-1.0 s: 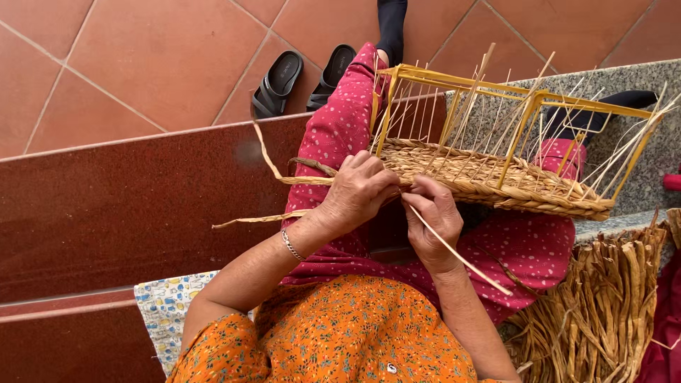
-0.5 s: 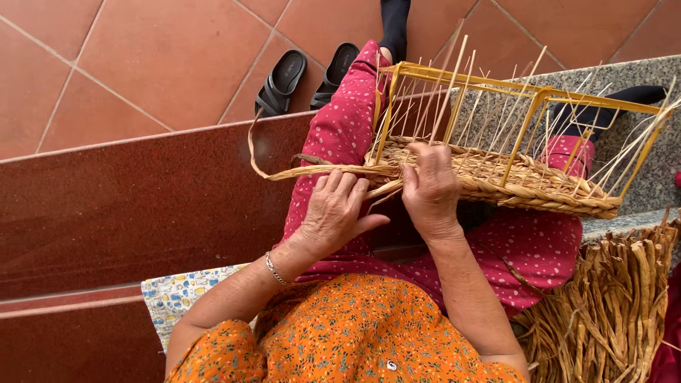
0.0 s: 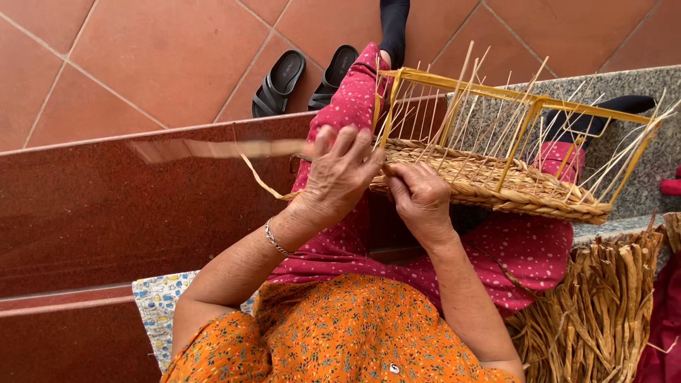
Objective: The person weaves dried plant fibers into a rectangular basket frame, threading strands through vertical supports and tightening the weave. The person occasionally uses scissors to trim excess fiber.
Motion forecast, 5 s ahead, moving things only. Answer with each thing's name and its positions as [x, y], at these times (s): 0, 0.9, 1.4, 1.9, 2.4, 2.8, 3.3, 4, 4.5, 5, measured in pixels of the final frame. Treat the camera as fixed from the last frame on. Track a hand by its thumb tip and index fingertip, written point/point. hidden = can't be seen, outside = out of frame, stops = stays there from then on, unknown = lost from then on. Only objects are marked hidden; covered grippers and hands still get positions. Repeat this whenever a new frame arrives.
woven basket with yellow wire frame: [509, 151] [497, 157] [498, 160] [501, 160] [492, 160] [485, 156] [490, 158] [487, 157] [495, 159] [492, 155]
long thick dried fiber strand: [245, 149] [435, 53] [418, 90] [294, 115] [341, 222] [503, 175] [514, 194] [515, 239] [514, 274] [520, 130]
curved dried fiber strand: [279, 196] [267, 210] [264, 217] [298, 217] [267, 221] [283, 172] [274, 139] [381, 78] [405, 104] [431, 141]
left hand: [369, 167]/[374, 154] [369, 154]/[373, 139] [343, 144]/[346, 150] [293, 127]/[306, 140] [329, 201]/[337, 186] [368, 192]/[368, 167] [364, 167]/[366, 161] [370, 165]/[377, 156] [374, 185]/[367, 150] [372, 173]/[370, 157]
right hand: [389, 176]/[392, 163] [383, 170]/[383, 163] [386, 171]/[384, 161] [381, 165]/[388, 149] [375, 169]/[375, 163] [385, 168]/[383, 163] [387, 167]/[386, 166] [391, 164]/[394, 147] [412, 167]/[412, 150] [438, 220]/[441, 214]

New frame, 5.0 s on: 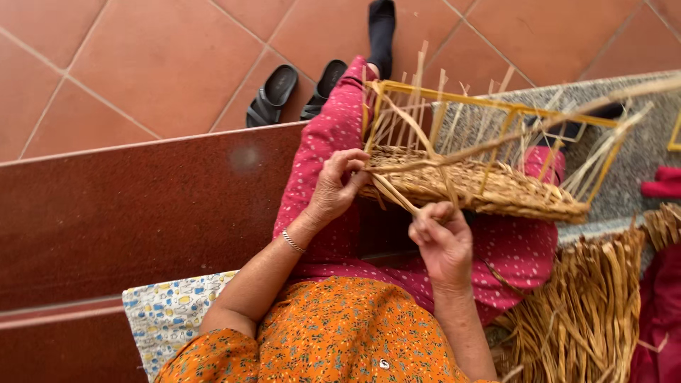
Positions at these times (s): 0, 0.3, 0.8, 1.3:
long thick dried fiber strand: [511, 134] [496, 113] [399, 79] [527, 158]
curved dried fiber strand: [426, 144] [471, 250] [474, 224] [481, 253]
left hand: [368, 174]/[367, 159] [378, 169]/[382, 158] [381, 157]/[385, 152] [396, 176]/[400, 163]
right hand: [433, 221]/[435, 214] [481, 248]/[477, 238] [449, 281]/[444, 277] [410, 170]/[417, 170]

